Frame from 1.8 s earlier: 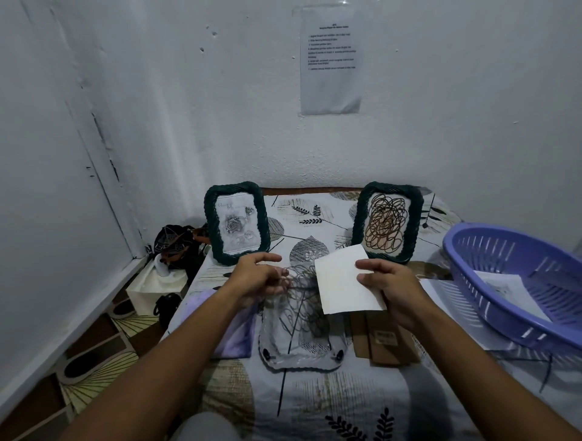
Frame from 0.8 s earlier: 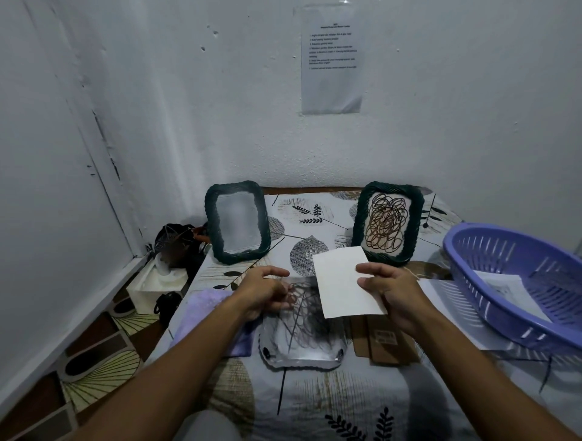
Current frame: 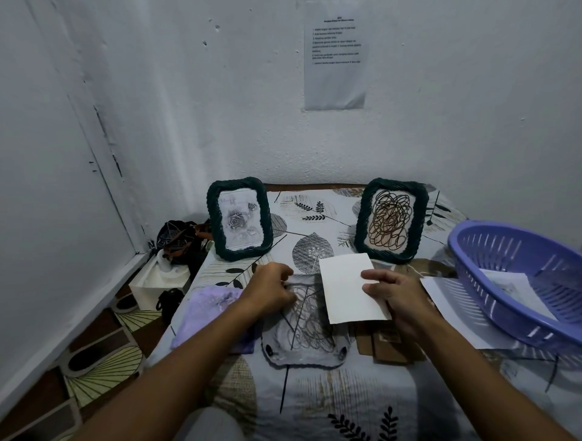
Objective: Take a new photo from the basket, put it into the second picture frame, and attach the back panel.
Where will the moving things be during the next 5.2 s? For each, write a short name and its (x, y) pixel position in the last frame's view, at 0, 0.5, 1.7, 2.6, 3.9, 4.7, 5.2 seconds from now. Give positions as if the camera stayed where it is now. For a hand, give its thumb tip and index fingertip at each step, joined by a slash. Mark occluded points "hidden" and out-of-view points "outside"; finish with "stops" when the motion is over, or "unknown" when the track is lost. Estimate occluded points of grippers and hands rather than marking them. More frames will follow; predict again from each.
white-backed photo: (354, 288) (358, 286) (353, 294) (347, 280) (325, 290) stops
clear scribbled plastic pane: (307, 319) (308, 320) (307, 319) (314, 336) stops
brown cardboard back panel: (387, 336) (387, 336) (387, 336) (387, 336) (387, 336) (387, 336) (397, 326)
left hand: (292, 291)/(290, 268) (304, 332)/(305, 286) (299, 334)/(302, 291) (286, 283)/(288, 287) (305, 295)/(304, 284) (309, 300)/(307, 281) (308, 298)/(305, 278)
right hand: (363, 289)/(359, 275) (367, 287)/(363, 273) (363, 295)/(357, 280) (357, 285)/(355, 285) (338, 292)/(340, 289) (374, 315)/(395, 304) (384, 316)/(400, 305)

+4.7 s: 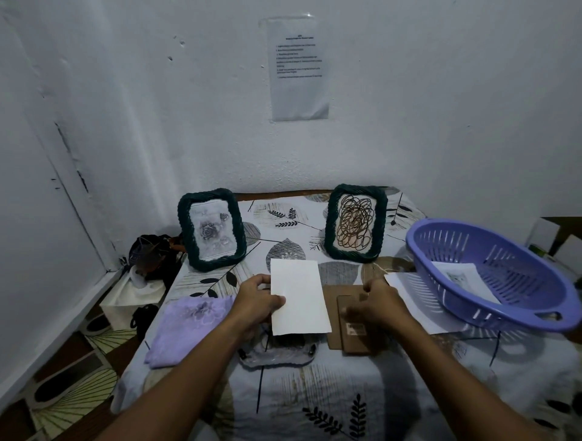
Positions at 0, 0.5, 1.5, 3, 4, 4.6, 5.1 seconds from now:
white-backed photo: (299, 296) (298, 294) (297, 295) (331, 312) (332, 326) stops
clear scribbled plastic pane: (280, 340) (280, 340) (280, 340) (280, 340) (277, 319) stops
brown cardboard back panel: (356, 318) (355, 317) (355, 314) (371, 314) (365, 303) stops
left hand: (281, 302)/(279, 285) (280, 301)/(277, 282) (280, 302)/(278, 284) (308, 281)/(308, 287) (269, 341)/(267, 301) stops
right hand: (341, 311)/(360, 300) (351, 312)/(365, 300) (348, 304)/(361, 285) (367, 302)/(382, 296) (293, 303)/(299, 285) (295, 305)/(296, 300) (293, 294)/(293, 292)

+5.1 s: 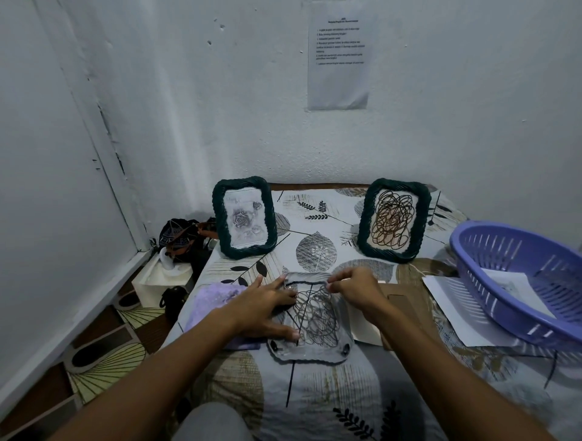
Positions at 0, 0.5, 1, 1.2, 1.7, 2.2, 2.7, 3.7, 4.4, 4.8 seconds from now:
clear scribbled plastic pane: (314, 316) (313, 314) (313, 304) (313, 305) (309, 312) stops
left hand: (299, 333)/(298, 295) (304, 314)/(299, 285) (288, 278)/(284, 271) (285, 289)/(281, 278) (279, 297)/(280, 291) (279, 299)/(282, 297) (279, 301)/(282, 299) (274, 294)/(283, 291) (293, 319)/(291, 295) (290, 335)/(290, 294)
right hand: (326, 290)/(326, 288) (331, 280)/(329, 283) (337, 268)/(334, 271) (337, 268)/(335, 270) (330, 296)/(332, 283) (329, 299)/(331, 288) (331, 298)/(331, 289) (330, 297)/(329, 289) (329, 300)/(332, 297) (321, 298)/(316, 284)

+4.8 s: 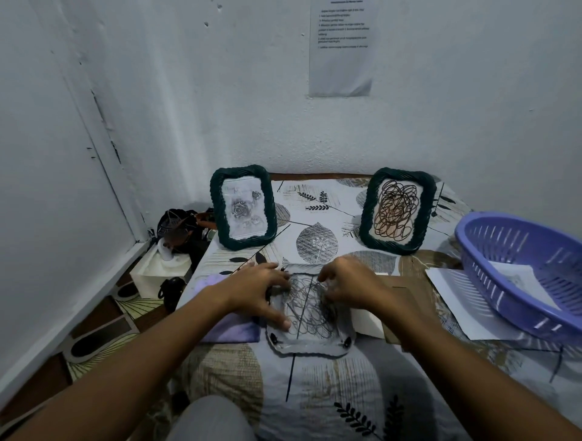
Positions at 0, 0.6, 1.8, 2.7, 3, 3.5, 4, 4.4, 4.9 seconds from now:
right hand: (322, 290)/(317, 276) (326, 332)/(318, 295) (330, 336)/(316, 292) (333, 330)/(328, 292) (328, 313)/(339, 297) (332, 306)/(337, 297) (333, 322)/(335, 298) (334, 333)/(341, 302) (335, 334)/(344, 302)

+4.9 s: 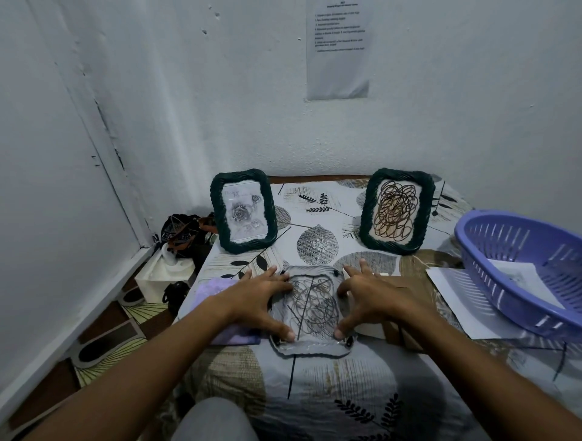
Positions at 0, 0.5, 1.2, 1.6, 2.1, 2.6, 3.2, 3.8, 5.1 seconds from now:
right hand: (335, 335)/(344, 303) (329, 312)/(334, 294) (323, 286)/(337, 297) (325, 289)/(333, 296) (327, 290)/(340, 294) (324, 295)/(327, 281) (319, 296)/(328, 268) (328, 327)/(323, 274) (331, 336)/(324, 275)

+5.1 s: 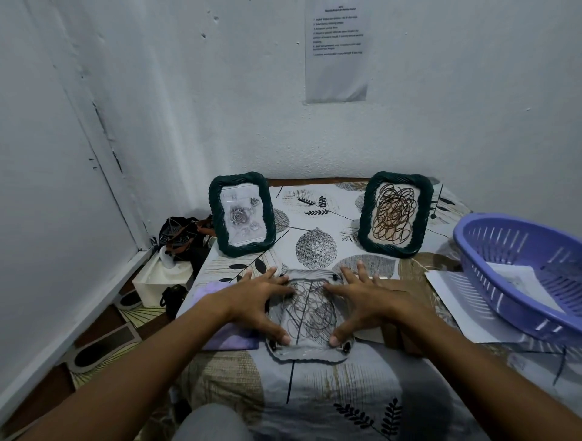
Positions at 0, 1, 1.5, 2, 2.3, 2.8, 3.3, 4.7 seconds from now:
white-backed photo: (369, 335) (369, 335) (369, 335) (369, 335) (369, 335) (369, 335) (383, 310) (309, 302)
left hand: (287, 338)/(295, 285) (292, 340)/(296, 286) (292, 340)/(297, 288) (312, 318)/(308, 278) (355, 289)/(348, 265) (362, 291)/(358, 263) (358, 287)/(360, 257) (279, 302)/(275, 283)
right hand: (330, 340)/(323, 279) (328, 341)/(323, 284) (328, 340)/(322, 285) (344, 284)/(344, 265) (410, 287)/(403, 275) (395, 331)/(394, 302) (388, 328)/(385, 298) (327, 296)/(329, 282)

